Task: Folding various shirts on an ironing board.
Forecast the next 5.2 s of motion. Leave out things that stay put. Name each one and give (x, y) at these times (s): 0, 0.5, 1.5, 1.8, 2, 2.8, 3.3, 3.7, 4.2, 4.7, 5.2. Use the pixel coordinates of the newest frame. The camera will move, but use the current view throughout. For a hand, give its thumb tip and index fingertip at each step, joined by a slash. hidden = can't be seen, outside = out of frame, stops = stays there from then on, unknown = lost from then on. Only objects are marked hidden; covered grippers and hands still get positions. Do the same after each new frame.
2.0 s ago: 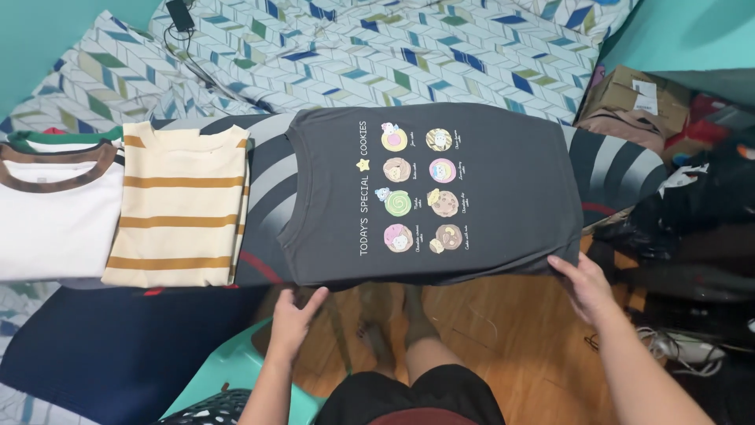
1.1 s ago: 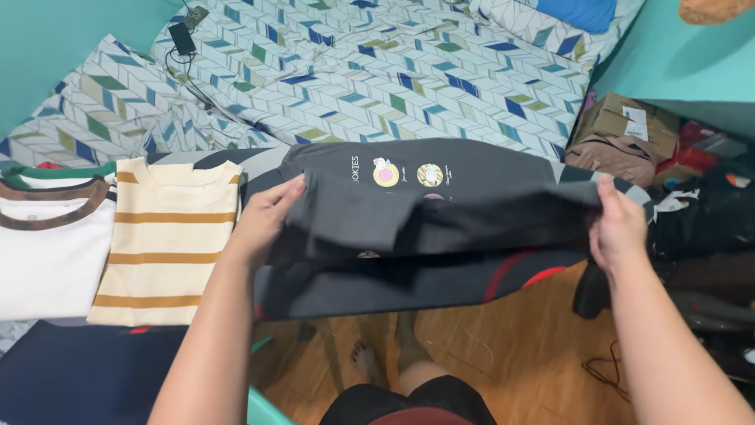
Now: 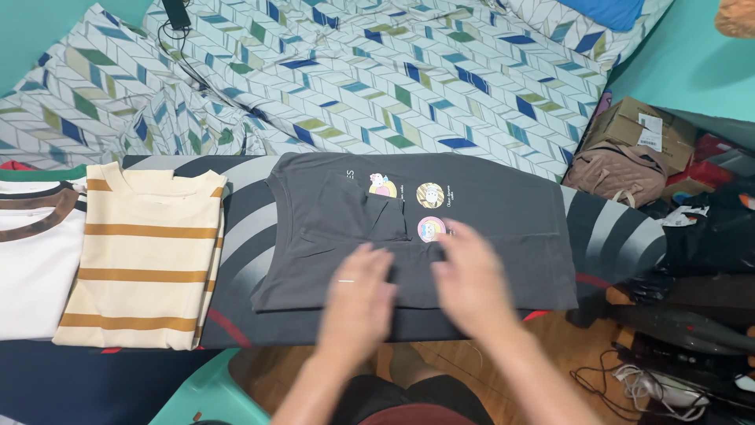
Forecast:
dark gray cookie-print T-shirt: (418, 233) (424, 237) (424, 235) (424, 238) (423, 237) (432, 237) (425, 243) (432, 224) (436, 247) (436, 236) (427, 245)
left hand: (388, 288)/(385, 257) (376, 289)/(345, 245) (289, 271)/(304, 266) (384, 277)/(370, 243) (350, 282)/(322, 243) (321, 165)/(300, 137) (322, 176)/(304, 173) (290, 159)/(301, 141) (303, 179)/(291, 186) (299, 180)/(288, 175) (371, 218)/(344, 186)
right hand: (441, 267)/(442, 236) (453, 276)/(482, 235) (409, 271)/(396, 265) (414, 284)/(406, 250) (479, 286)/(496, 243) (503, 165)/(501, 154) (466, 159)/(475, 167) (586, 169)/(575, 152) (556, 195)/(562, 187) (557, 178)/(560, 166) (547, 207)/(575, 184)

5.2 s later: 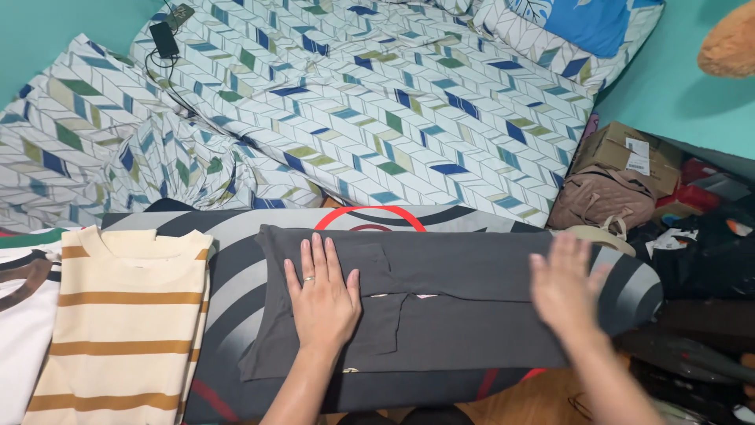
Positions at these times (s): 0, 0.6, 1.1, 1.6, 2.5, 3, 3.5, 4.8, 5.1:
dark gray cookie-print T-shirt: (413, 301) (410, 301) (354, 316) (349, 303) (351, 300) (351, 299) (341, 303) stops
left hand: (354, 272)/(326, 240) (305, 303)/(270, 273) (249, 300)/(282, 279) (275, 308)/(247, 267) (294, 242)/(280, 245) (295, 236)/(279, 248) (312, 242)/(274, 222) (278, 285)/(241, 260) (365, 321)/(354, 278)
right hand: (534, 256)/(562, 233) (550, 288)/(568, 279) (358, 307)/(368, 285) (392, 317)/(395, 267) (374, 288)/(374, 245) (374, 288)/(374, 245) (376, 288)/(379, 243) (394, 289)/(398, 247) (397, 296)/(408, 253)

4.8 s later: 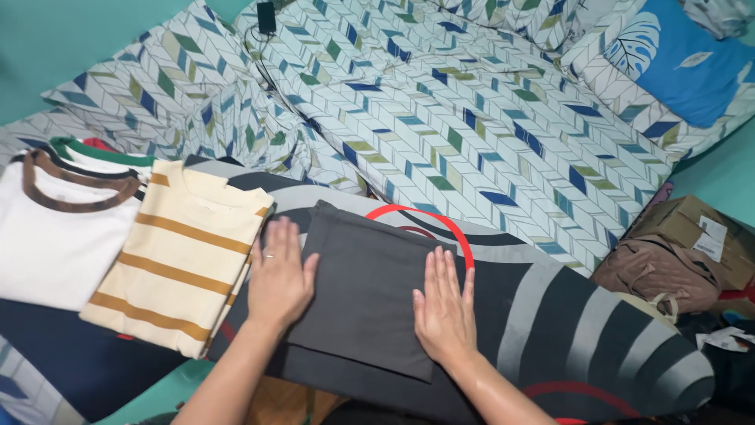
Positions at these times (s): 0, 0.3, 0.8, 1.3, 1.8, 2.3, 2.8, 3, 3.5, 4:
dark gray cookie-print T-shirt: (369, 290) (369, 290) (410, 269) (407, 295) (414, 277) (414, 277) (414, 277) (414, 277) (425, 269) (241, 260)
left hand: (315, 255)/(290, 223) (385, 314)/(386, 271) (282, 286)/(277, 263) (269, 312)/(269, 293) (366, 306)/(342, 268) (365, 290)/(332, 258) (357, 291)/(329, 259) (380, 312)/(371, 269) (369, 281)/(350, 279) (132, 294)/(109, 259)
right hand: (418, 294)/(434, 255) (420, 301)/(442, 263) (451, 248)/(453, 235) (327, 387)/(339, 348) (411, 277)/(420, 231) (422, 228)/(432, 189) (459, 255)/(475, 217) (401, 312)/(400, 264) (461, 274)/(466, 255) (284, 219)/(281, 191)

